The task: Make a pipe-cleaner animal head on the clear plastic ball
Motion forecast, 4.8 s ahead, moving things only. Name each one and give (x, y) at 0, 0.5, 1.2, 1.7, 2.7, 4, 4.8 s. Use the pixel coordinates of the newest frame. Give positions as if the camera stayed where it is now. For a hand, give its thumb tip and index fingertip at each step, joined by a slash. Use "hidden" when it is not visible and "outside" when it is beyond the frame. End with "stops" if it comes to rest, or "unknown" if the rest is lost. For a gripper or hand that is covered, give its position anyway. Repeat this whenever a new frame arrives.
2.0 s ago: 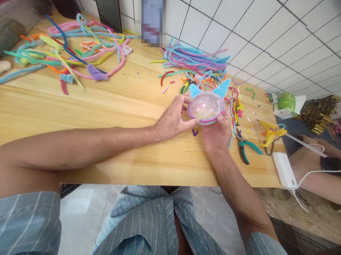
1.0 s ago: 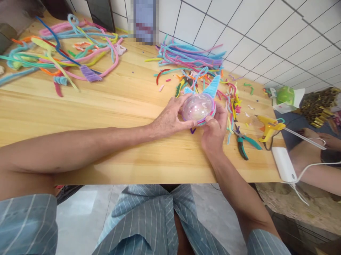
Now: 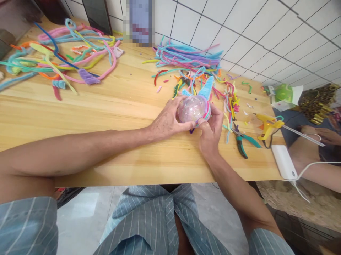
clear plastic ball with pipe-cleaner bands and blue ears: (193, 111) (193, 111) (210, 105) (201, 108) (224, 109) (215, 105) (203, 111)
left hand: (196, 126)/(191, 98) (194, 126)/(190, 97) (202, 125)/(198, 100) (201, 124)/(189, 101) (207, 140)/(211, 104) (200, 128)/(204, 111) (193, 119)/(200, 98)
right hand: (200, 119)/(209, 106) (199, 120)/(209, 105) (226, 111)/(217, 100) (216, 114)/(211, 102) (241, 109)/(224, 98) (228, 109)/(219, 99) (217, 111)/(210, 104)

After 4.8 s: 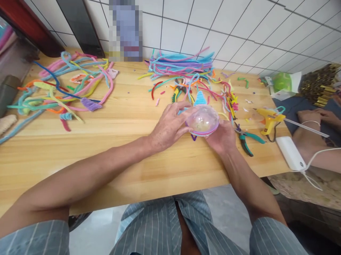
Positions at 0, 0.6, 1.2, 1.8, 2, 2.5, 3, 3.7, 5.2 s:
clear plastic ball with pipe-cleaner bands and blue ears: (202, 120) (198, 125) (196, 126) (197, 127) (200, 128) (208, 139) (200, 128) (204, 122) (202, 123)
left hand: (195, 130)/(198, 109) (196, 142)/(193, 122) (198, 143)/(198, 119) (195, 143)/(196, 120) (198, 148)/(200, 123) (202, 161)/(203, 141) (198, 147)/(199, 117) (200, 147)/(192, 107) (197, 141)/(198, 111)
right hand: (216, 119)/(209, 112) (209, 125)/(206, 115) (202, 131)/(204, 117) (195, 139)/(203, 119) (195, 146)/(211, 123) (201, 156)/(219, 150) (194, 145)/(211, 125) (212, 132)/(219, 112) (205, 134)/(215, 113)

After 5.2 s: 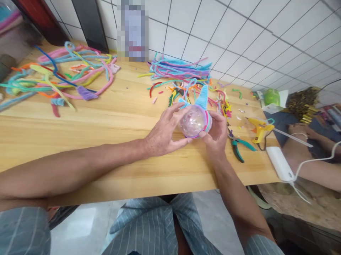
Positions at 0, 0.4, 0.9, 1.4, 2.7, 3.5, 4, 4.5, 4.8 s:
clear plastic ball with pipe-cleaner bands and blue ears: (195, 121) (191, 126) (190, 126) (190, 126) (191, 126) (189, 127) (189, 126) (192, 127) (192, 126)
yellow hot glue gun: (261, 128) (261, 128) (261, 128) (261, 128) (261, 128) (261, 128) (261, 128) (263, 127) (279, 120)
left hand: (189, 140)/(192, 108) (185, 139)/(194, 117) (185, 140)/(193, 127) (186, 141)/(190, 128) (189, 140)/(191, 126) (189, 142)/(191, 123) (188, 140)/(191, 122) (188, 139)/(193, 123) (190, 141)/(193, 124)
right hand: (198, 133)/(208, 114) (189, 136)/(197, 117) (188, 136)/(194, 117) (188, 135)/(193, 117) (189, 135)/(193, 117) (256, 145)/(259, 141) (251, 139)/(255, 138) (251, 126)/(254, 128) (260, 125)/(260, 122)

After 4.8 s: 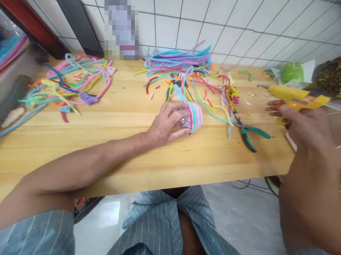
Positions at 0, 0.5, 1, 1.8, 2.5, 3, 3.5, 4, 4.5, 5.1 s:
clear plastic ball with pipe-cleaner bands and blue ears: (189, 118) (185, 113) (186, 111) (190, 109) stops
yellow hot glue gun: (296, 98) (247, 113) (230, 108) (240, 104) (240, 102) (233, 104) (233, 103) stops
left hand: (190, 133)/(190, 115) (187, 125)/(187, 109) (186, 124)/(186, 109) (196, 121)/(193, 107) (195, 119)/(191, 106) (195, 118)/(193, 105) (194, 117)/(193, 107) (195, 118)/(193, 105) stops
right hand: (273, 107)/(272, 103) (232, 125)/(227, 124) (221, 121)/(219, 124) (224, 119)/(217, 118) (224, 117)/(230, 125) (223, 119)/(227, 121) (223, 119)/(228, 122) (222, 119)/(225, 121) (222, 119)/(226, 122) (222, 119)/(228, 123)

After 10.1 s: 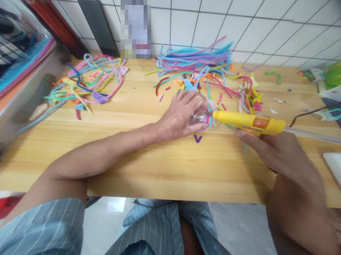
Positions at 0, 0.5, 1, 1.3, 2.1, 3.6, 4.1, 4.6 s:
yellow hot glue gun: (249, 122) (250, 122) (250, 122) (250, 122) (250, 122) (250, 121) (252, 121) (286, 112)
right hand: (236, 131)/(237, 136) (237, 131)/(240, 137) (235, 130)/(240, 138) (237, 131)/(241, 139) (236, 130)/(239, 135) (236, 131)/(240, 135) (235, 131)/(236, 129) (257, 122)/(256, 123)

